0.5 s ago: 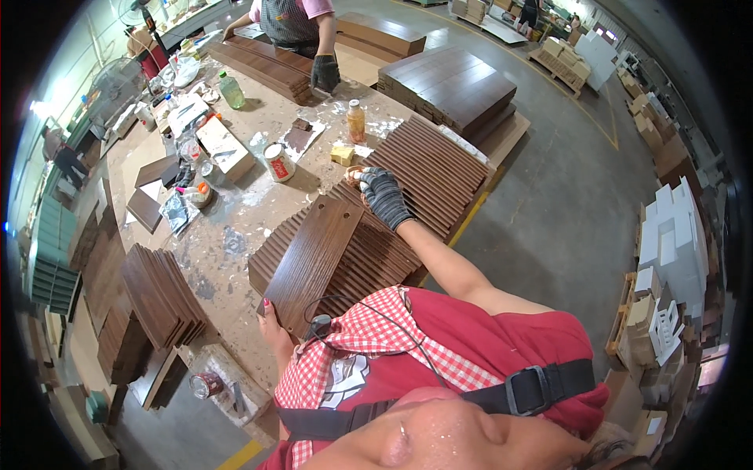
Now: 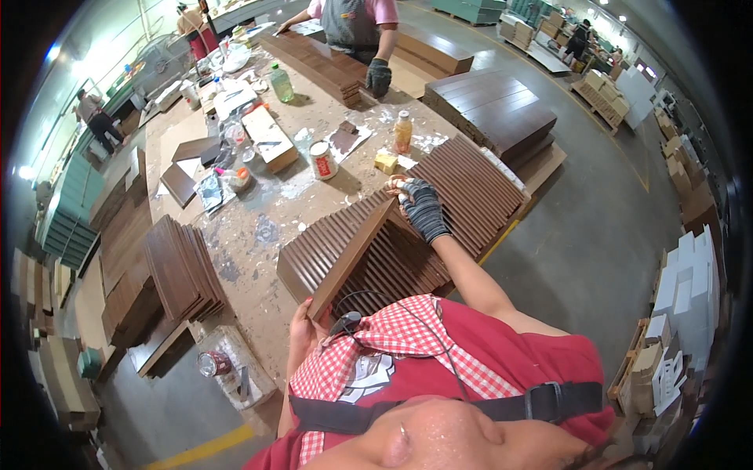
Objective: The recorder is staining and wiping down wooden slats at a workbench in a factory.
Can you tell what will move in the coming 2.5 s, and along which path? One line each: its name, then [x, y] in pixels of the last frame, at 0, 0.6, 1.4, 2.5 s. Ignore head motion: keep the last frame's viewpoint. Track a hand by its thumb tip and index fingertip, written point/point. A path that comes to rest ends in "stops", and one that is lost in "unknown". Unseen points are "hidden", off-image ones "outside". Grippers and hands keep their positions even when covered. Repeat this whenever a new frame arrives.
brown wooden slat: [352, 257] [332, 256] [331, 258] [285, 263]
stained wiping rag: [397, 186] [314, 200] [338, 182] [388, 183]
left hand: [306, 298]/[317, 297] [303, 294]/[309, 293] [307, 320]/[302, 317] [245, 305]/[257, 293]
right hand: [404, 193]/[399, 185] [337, 221]/[324, 216] [352, 190]/[346, 180] [393, 184]/[391, 179]

